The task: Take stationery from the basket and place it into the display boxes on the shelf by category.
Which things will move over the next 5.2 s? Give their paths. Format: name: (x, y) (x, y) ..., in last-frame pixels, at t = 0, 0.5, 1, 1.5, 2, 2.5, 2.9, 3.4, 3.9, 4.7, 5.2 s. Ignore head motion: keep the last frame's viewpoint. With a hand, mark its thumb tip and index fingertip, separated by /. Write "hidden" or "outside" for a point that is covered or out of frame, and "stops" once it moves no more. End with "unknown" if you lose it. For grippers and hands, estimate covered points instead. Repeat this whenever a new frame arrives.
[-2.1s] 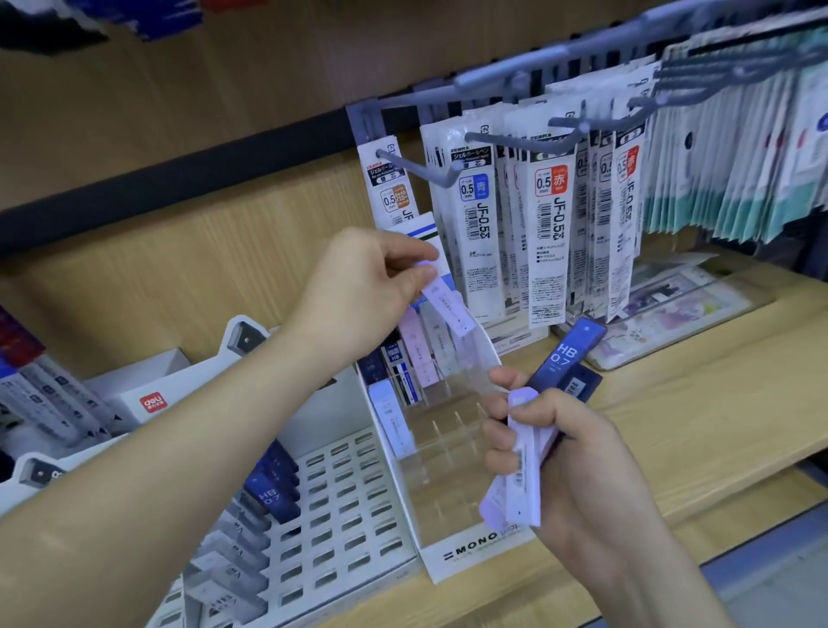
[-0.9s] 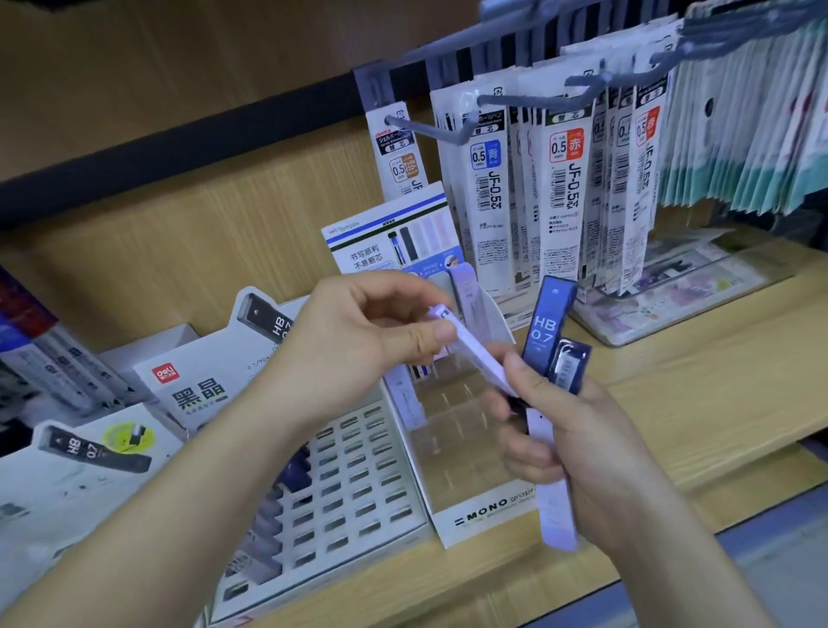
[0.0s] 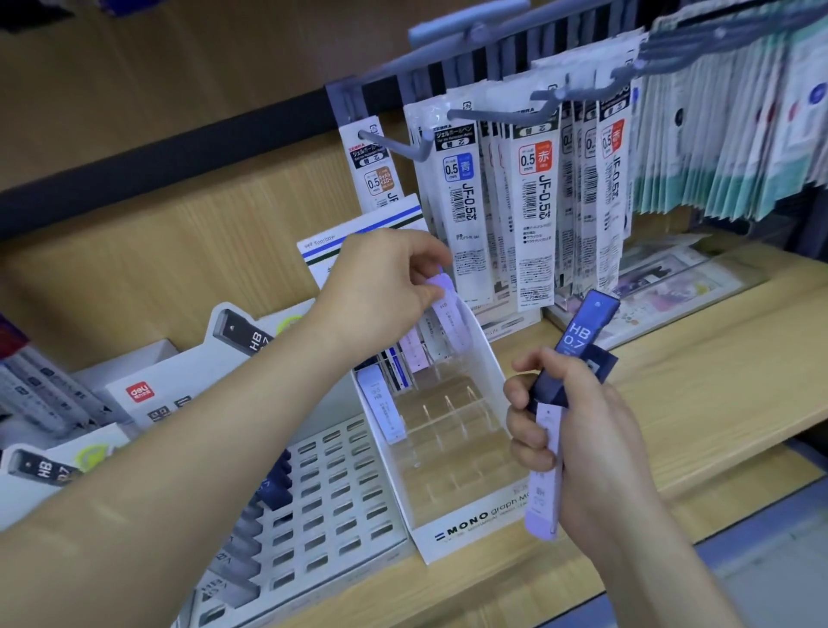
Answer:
lavender lead case: (449, 312) (452, 316) (455, 317) (446, 298) (467, 336) (488, 337) (437, 351) (400, 387) (398, 391) (406, 399) (408, 406)
lavender lead case: (545, 471) (546, 470) (545, 474) (546, 472) (544, 478) (547, 485) (530, 494) (504, 451) (499, 438) (499, 434) (451, 393)
blue HB 0.7 lead case: (576, 342) (563, 350) (551, 356) (550, 353) (538, 336) (563, 341) (524, 348) (542, 341) (543, 351) (541, 343) (551, 362)
navy lead case: (594, 369) (585, 365) (576, 367) (574, 365) (556, 368) (577, 367) (542, 374) (555, 374) (550, 384) (550, 388) (536, 405)
left hand: (436, 289)/(453, 261) (437, 292)/(439, 272) (451, 292)/(430, 289) (447, 267)/(433, 263) (460, 305)/(456, 308) (438, 273)/(440, 269) (424, 317)/(432, 299) (405, 359)/(411, 341) (394, 362)/(402, 360) (404, 387)/(407, 354) (448, 417)/(433, 394)
right hand: (531, 358)/(516, 372) (522, 361)/(492, 364) (522, 360)/(501, 360) (515, 366)/(499, 382) (474, 359)/(483, 376) (494, 358)/(513, 368) (460, 371)/(459, 369) (492, 413)/(485, 366) (482, 380)/(461, 354) (488, 370)/(466, 366) (480, 360)/(467, 340)

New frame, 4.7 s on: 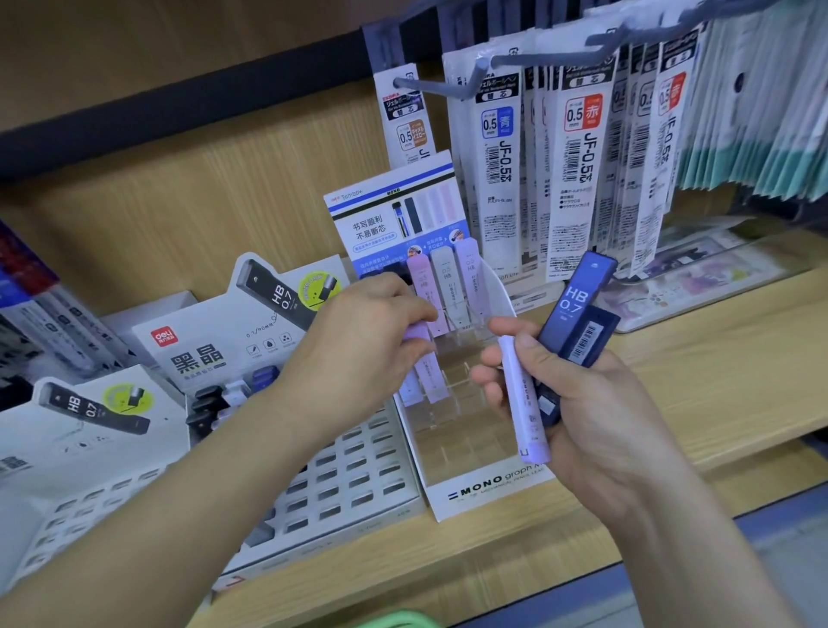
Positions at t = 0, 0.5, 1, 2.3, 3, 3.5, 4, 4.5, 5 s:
lavender lead case: (523, 399) (477, 353) (406, 333) hidden (429, 358) stops
blue HB 0.7 lead case: (573, 311) (583, 330) (566, 308) (444, 377) (213, 406) (279, 439) stops
navy lead case: (578, 356) (563, 373) (580, 344) (518, 403) (399, 439) (376, 448) (351, 450) (254, 516) (308, 370)
left hand: (425, 350)/(430, 317) (472, 378)/(459, 352) (395, 309)/(406, 288) (454, 336)/(455, 302) (145, 413)/(149, 390) (256, 431)/(262, 403) (255, 400)/(266, 408) (172, 526)/(194, 468) (248, 345)/(243, 327)
right hand: (515, 335)/(492, 330) (507, 325)/(495, 303) (528, 323)/(525, 343) (453, 400)/(426, 406) (354, 435)/(334, 433) (345, 432)/(320, 454) (322, 463)/(334, 439) (227, 500)/(180, 506) (387, 394)/(370, 410)

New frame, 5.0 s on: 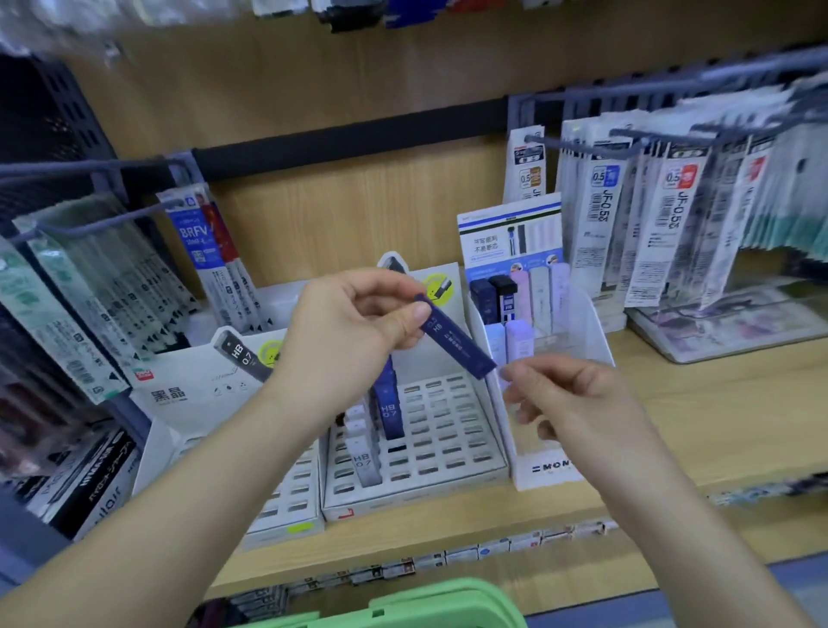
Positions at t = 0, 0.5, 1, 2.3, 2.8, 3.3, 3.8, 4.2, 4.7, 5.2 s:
navy lead case: (455, 339) (485, 296) (487, 301) stops
left hand: (423, 312)/(426, 298) (475, 270)/(480, 254) (484, 272)/(491, 263) outside outside outside outside outside outside outside
right hand: (511, 367)/(499, 376) (577, 393)/(550, 354) (552, 406)/(530, 367) outside outside outside outside outside outside outside

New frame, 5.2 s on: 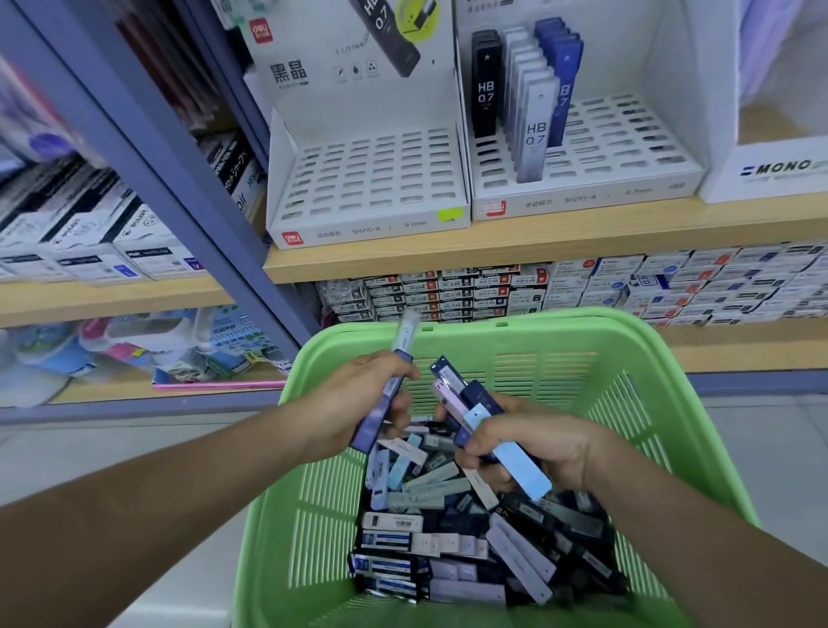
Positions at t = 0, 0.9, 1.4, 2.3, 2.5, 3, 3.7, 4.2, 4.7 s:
blue HB 0.7 lead case: (379, 405) (385, 395) (355, 435) (419, 182) (457, 99) (575, 67) (646, 6) (589, 50) (583, 70)
navy lead case: hidden (428, 398) (383, 468) (484, 164) (588, 56) (684, 65) (711, 74) (693, 93) (688, 99)
translucent gray HB 0.7 lead case: (405, 339) (425, 334) (418, 362) (527, 212) (665, 148) (710, 125) (727, 128) (719, 142) (712, 144)
pink lead case: (453, 403) (455, 381) (453, 309) (530, 83) (638, 2) (722, 2) (747, 26) (718, 47) (711, 57)
bunch of light blue and dark lead cases: (502, 447) (484, 427) (470, 372) (558, 210) (630, 155) (741, 109) (759, 122) (745, 133) (739, 139)
left hand: (412, 367)/(417, 380) (443, 360)/(444, 384) (420, 449)/(411, 455) (483, 89)/(480, 128) (484, 130)/(522, 46) (547, 79)/(609, 53) outside outside/(558, 19) (599, 24)/(552, 57)
right hand: (467, 454)/(434, 427) (426, 399)/(429, 393) (415, 335)/(421, 324) (448, 159)/(447, 148) (560, 74)/(545, 56) (622, 83)/(644, 57) (683, 50)/(666, 68) (660, 74)/(663, 84) (651, 81)/(661, 90)

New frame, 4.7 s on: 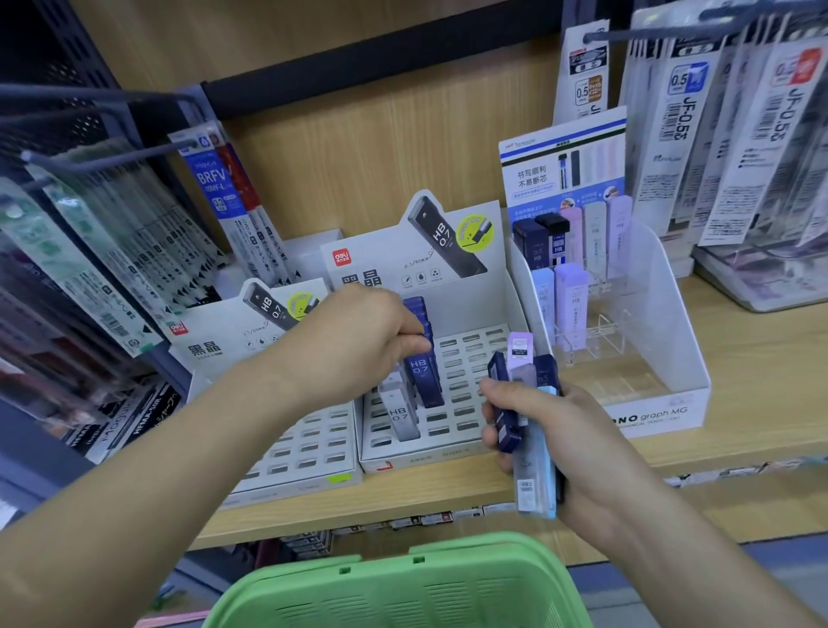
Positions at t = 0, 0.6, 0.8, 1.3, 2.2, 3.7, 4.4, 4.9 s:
navy lead case: (505, 401) (488, 398) (475, 415) (445, 389) (290, 352) (538, 225) (575, 279) (572, 355)
translucent gray HB 0.7 lead case: (529, 443) (528, 442) (510, 455) (510, 441) (425, 548) (676, 344) (698, 352) (690, 357)
pink lead case: (520, 359) (512, 351) (499, 357) (517, 346) (390, 431) (714, 280) (717, 289) (703, 303)
bunch of light blue and dark lead cases: (550, 438) (547, 445) (527, 445) (538, 429) (442, 532) (684, 360) (706, 365) (705, 368)
left hand: (431, 335)/(406, 348) (473, 341)/(462, 330) (523, 468)/(489, 376) (403, 393)/(434, 396) (267, 337)/(277, 314) (525, 196)/(545, 172) (556, 246)/(588, 233) (575, 333)/(594, 326)
right hand: (472, 389)/(485, 390) (472, 388)/(459, 380) (454, 406)/(438, 389) (457, 387)/(472, 367) (366, 451)/(367, 474) (670, 269)/(656, 286) (728, 253)/(675, 291) (723, 254)/(663, 293)

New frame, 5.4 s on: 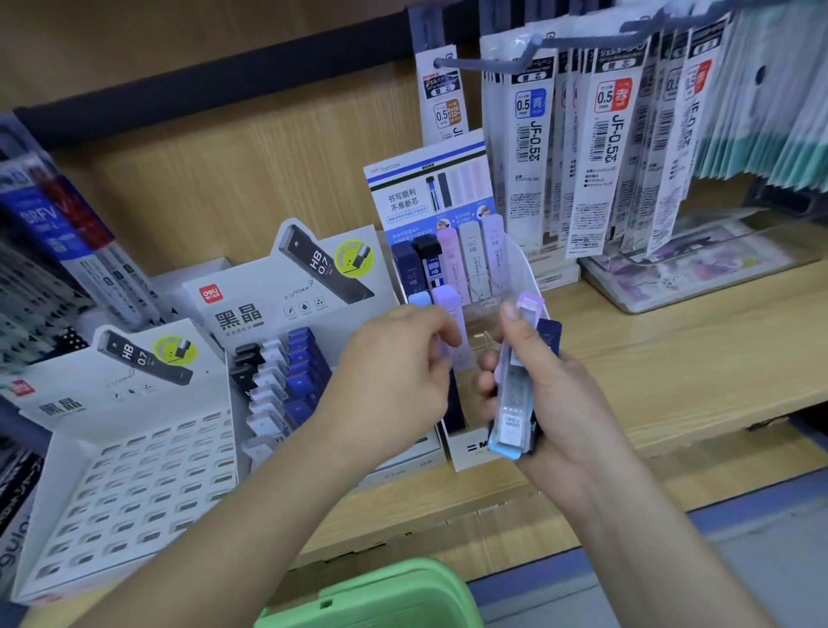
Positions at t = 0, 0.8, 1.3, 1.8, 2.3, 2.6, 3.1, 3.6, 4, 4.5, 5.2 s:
translucent gray HB 0.7 lead case: (515, 395) (425, 363) (373, 357) (391, 245) (426, 319) (442, 339) (188, 402) (217, 365) (324, 342) (332, 345) hidden
pink lead case: (521, 326) (500, 339) (475, 344) (534, 327) (549, 335) (555, 327) (365, 399) (386, 385) (391, 389) (385, 383) (367, 359)
bunch of light blue and dark lead cases: (532, 399) (514, 409) (495, 414) (540, 392) (571, 394) (578, 389) (433, 453) (446, 433) (449, 440) (448, 440) (451, 448)
left hand: (443, 347)/(461, 335) (425, 381)/(451, 349) (336, 351)/(338, 309) (361, 223)/(364, 192) (413, 288)/(430, 261) (431, 310)/(451, 281) (170, 371)/(159, 338) (208, 344)/(189, 321) (323, 327)/(331, 316) (320, 312)/(327, 317) (342, 333)/(352, 302)
right hand: (499, 306)/(489, 329) (473, 314)/(466, 331) (427, 365)/(453, 361) (512, 297)/(504, 322) (513, 338)/(516, 327) (528, 323)/(531, 325) (360, 402)/(370, 377) (387, 390)/(401, 369) (396, 391)/(409, 372) (393, 387)/(410, 366) (392, 366)/(383, 379)

